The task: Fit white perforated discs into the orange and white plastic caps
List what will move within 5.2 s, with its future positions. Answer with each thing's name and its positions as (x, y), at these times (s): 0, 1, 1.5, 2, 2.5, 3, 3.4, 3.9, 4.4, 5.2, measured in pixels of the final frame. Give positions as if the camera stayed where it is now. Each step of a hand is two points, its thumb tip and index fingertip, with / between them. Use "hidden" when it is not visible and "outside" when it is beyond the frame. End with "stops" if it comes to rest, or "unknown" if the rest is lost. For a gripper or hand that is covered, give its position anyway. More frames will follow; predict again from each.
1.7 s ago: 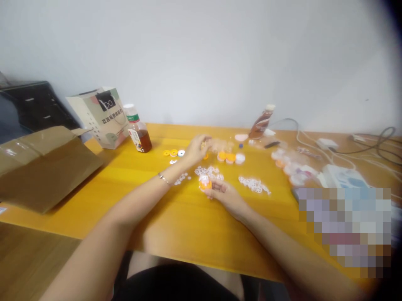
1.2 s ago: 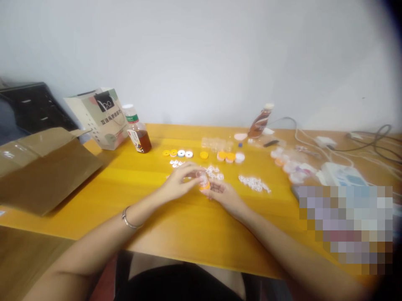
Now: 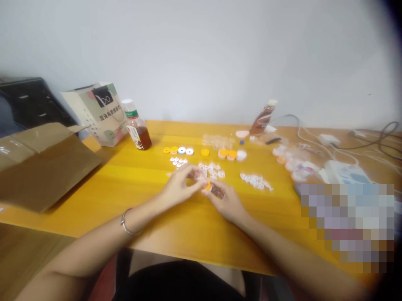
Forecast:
left hand: (204, 182)/(203, 176) (206, 179)/(206, 174) (204, 180)/(213, 168) (204, 180)/(210, 173) (207, 181)/(205, 173) (204, 179)/(207, 165) (200, 174)/(207, 166) (201, 174)/(205, 165) (200, 173)/(203, 161) (206, 179)/(206, 176)
right hand: (203, 190)/(200, 186) (204, 189)/(202, 188) (211, 189)/(207, 193) (208, 191)/(205, 193) (203, 191)/(201, 188) (206, 189)/(203, 190) (206, 188)/(204, 190) (205, 188)/(203, 190) (205, 188)/(203, 190) (205, 190)/(204, 194)

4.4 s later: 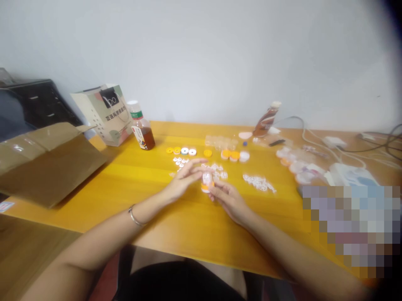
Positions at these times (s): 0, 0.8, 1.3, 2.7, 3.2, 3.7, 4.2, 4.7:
orange and white cap assembly: (207, 186) (207, 189) (209, 184) (236, 161) (248, 158) (259, 154) (270, 151) (270, 151)
left hand: (204, 174)/(206, 162) (209, 180)/(209, 176) (208, 179)/(210, 171) (219, 226)/(226, 191) (218, 236)/(226, 205) (218, 234)/(226, 204) (181, 173)/(186, 172) (174, 158)/(176, 158)
right hand: (208, 188)/(206, 190) (208, 190)/(207, 194) (211, 185)/(208, 193) (238, 161)/(243, 162) unknown

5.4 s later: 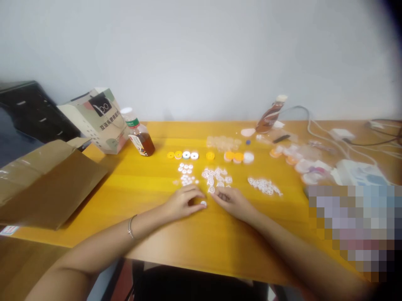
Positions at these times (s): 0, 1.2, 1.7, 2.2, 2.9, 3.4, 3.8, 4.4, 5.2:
orange disc with center hole: (171, 156) (203, 202) stops
left hand: (205, 206)/(206, 199) (204, 211)/(207, 197) (177, 178)/(180, 178) (173, 181)/(173, 182) (194, 197)/(194, 197) (202, 202)/(203, 204) (201, 205)/(205, 204) (195, 208)/(205, 202) (196, 211)/(205, 204)
right hand: (212, 195)/(220, 203) (213, 198)/(216, 204) (213, 198)/(217, 204) (214, 199)/(217, 205) (210, 203)/(210, 199) (207, 209)/(205, 201) (207, 208)/(205, 200) (208, 208)/(204, 204) (208, 208)/(204, 205)

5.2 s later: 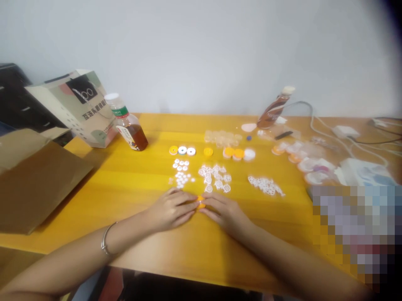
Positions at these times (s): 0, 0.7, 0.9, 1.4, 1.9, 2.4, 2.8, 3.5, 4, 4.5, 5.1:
orange disc with center hole: (200, 202) (202, 203) (202, 202) (204, 197) (207, 190) (210, 187) (210, 188) (212, 188) (212, 188) (211, 188) (209, 189)
small white gear: hidden hidden hidden hidden hidden (195, 180) (207, 189) (209, 191) (212, 191) (210, 192) (208, 192)
left hand: (191, 212)/(202, 204) (199, 204)/(201, 201) (200, 203)/(200, 202) (198, 201)/(202, 199) (194, 178)/(193, 178) (195, 179)/(193, 181) (203, 195)/(209, 192) (203, 194)/(210, 194) (190, 172)/(192, 172) (190, 174)/(189, 177) (190, 175)/(191, 177)
right hand: (204, 210)/(200, 206) (203, 209)/(196, 206) (203, 209)/(201, 208) (205, 205)/(204, 192) (210, 196)/(209, 186) (213, 192)/(213, 182) (212, 195)/(212, 183) (213, 194)/(213, 184) (214, 191)/(216, 184) (211, 193)/(211, 184) (210, 194)/(208, 182)

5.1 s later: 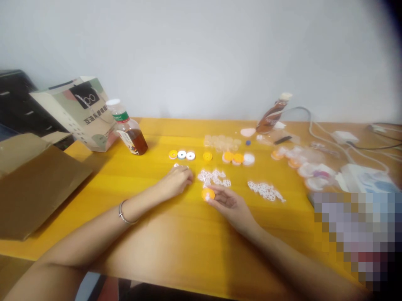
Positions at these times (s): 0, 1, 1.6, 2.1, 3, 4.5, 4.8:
white plastic cap: hidden hidden hidden hidden hidden (208, 158) (200, 179)
orange plastic cap: (228, 156) (228, 156) (228, 156) (228, 156) (230, 155) (218, 159) (218, 159)
left hand: (189, 180)/(190, 182) (205, 189)/(206, 192) (205, 191)/(209, 193) (206, 192)/(205, 190) (227, 162)/(228, 157) (203, 157)/(204, 158) (197, 180)/(203, 170)

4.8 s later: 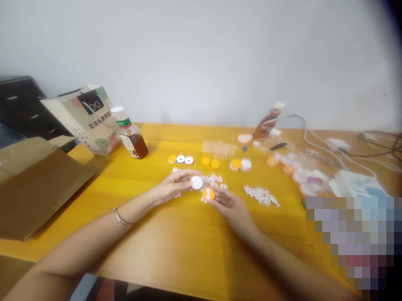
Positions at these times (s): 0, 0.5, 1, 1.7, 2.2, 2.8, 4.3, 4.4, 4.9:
orange disc with center hole: (209, 194) (210, 194) (206, 202) hidden hidden hidden hidden hidden hidden
white plastic cap: (197, 182) (203, 190) (204, 197) (204, 201) (202, 208) (205, 225) stops
white perforated disc: hidden hidden hidden hidden hidden (248, 189) (214, 194) (212, 195) (208, 197)
left hand: (194, 183)/(200, 174) (202, 195)/(205, 184) (205, 203)/(211, 191) (204, 206)/(211, 197) (204, 214)/(209, 202) (204, 234)/(208, 220) (199, 194)/(204, 183) (200, 195)/(201, 186) (200, 194)/(206, 189)
right hand: (209, 199)/(209, 188) (209, 200)/(209, 189) (208, 203)/(206, 191) (207, 206)/(207, 196) (207, 211)/(210, 203) (246, 188)/(251, 189) (215, 194)/(217, 193) (213, 196)/(213, 194) (213, 196)/(211, 197)

